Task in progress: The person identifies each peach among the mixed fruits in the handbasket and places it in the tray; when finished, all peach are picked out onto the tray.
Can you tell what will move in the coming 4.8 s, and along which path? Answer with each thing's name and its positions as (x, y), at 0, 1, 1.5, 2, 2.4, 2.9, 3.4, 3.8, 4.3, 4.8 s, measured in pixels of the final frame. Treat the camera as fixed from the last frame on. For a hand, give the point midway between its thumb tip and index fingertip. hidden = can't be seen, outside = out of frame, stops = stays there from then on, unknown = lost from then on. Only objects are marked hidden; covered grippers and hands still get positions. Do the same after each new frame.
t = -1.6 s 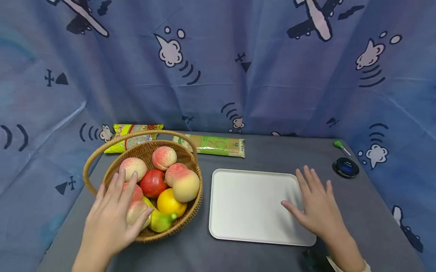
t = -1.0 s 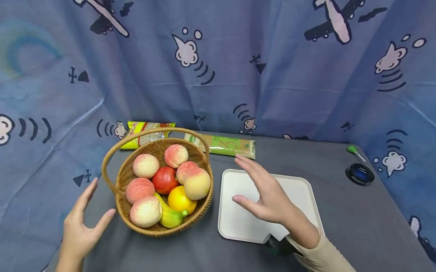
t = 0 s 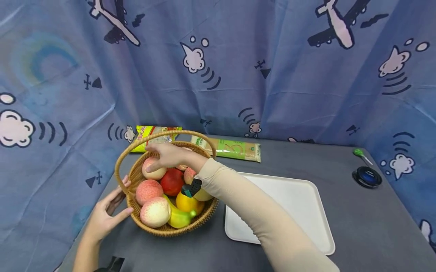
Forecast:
pink and cream peach: (154, 168) (148, 163) (188, 178) (245, 170) (245, 177) stops
right hand: (153, 159) (156, 160) (198, 175) (257, 170) (255, 176) (253, 180) (255, 175) (242, 172) (187, 172) (148, 174)

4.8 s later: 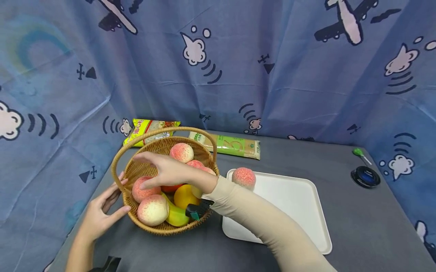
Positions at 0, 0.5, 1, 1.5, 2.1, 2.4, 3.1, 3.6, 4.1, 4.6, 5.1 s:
pink peach: (145, 189) (145, 189) (146, 189) (144, 177) (164, 173) (205, 174) (276, 179) (272, 181) stops
right hand: (145, 172) (149, 180) (150, 185) (151, 174) (173, 169) (215, 170) (285, 177) (281, 179) (284, 177) (270, 175) (220, 174)

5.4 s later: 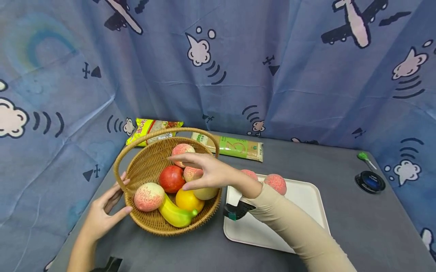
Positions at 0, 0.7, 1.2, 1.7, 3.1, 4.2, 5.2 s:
red and cream peach: (149, 196) (149, 196) (147, 198) (148, 193) (292, 175) (307, 190) (308, 190)
right hand: (184, 174) (147, 192) (153, 197) (155, 192) (304, 174) (319, 189) (253, 179)

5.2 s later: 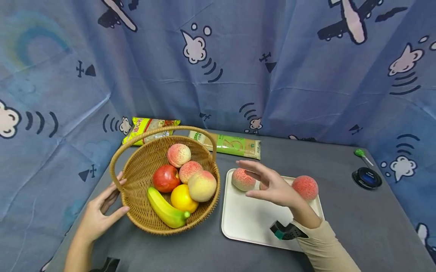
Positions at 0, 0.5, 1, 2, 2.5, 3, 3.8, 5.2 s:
yellow peach: (202, 186) (202, 186) (202, 187) (195, 184) (232, 181) (255, 212) (245, 216) (242, 219)
right hand: (250, 177) (212, 176) (208, 181) (202, 183) (242, 180) (261, 209) (249, 212) (176, 147)

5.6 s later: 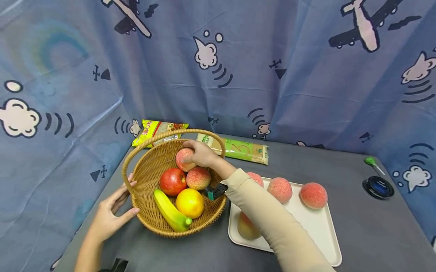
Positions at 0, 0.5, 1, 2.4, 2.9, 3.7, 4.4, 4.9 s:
pink and cream peach: (187, 159) (185, 158) (181, 155) (287, 210) (286, 221) (286, 224) stops
right hand: (189, 151) (189, 153) (185, 154) (296, 211) (295, 219) (292, 225) (276, 204) (221, 178)

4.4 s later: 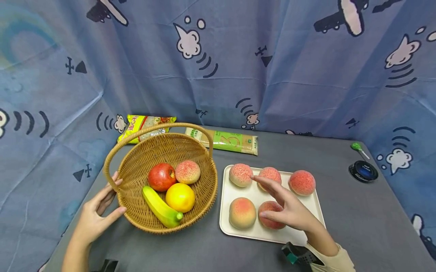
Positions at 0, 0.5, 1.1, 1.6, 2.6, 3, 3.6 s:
speckled pink peach: (187, 172) (187, 172) (187, 172) (188, 172) (182, 170) (182, 167) (215, 172)
right hand: (265, 195) (208, 172) (191, 162) (190, 164) (188, 168) (188, 165) (222, 169)

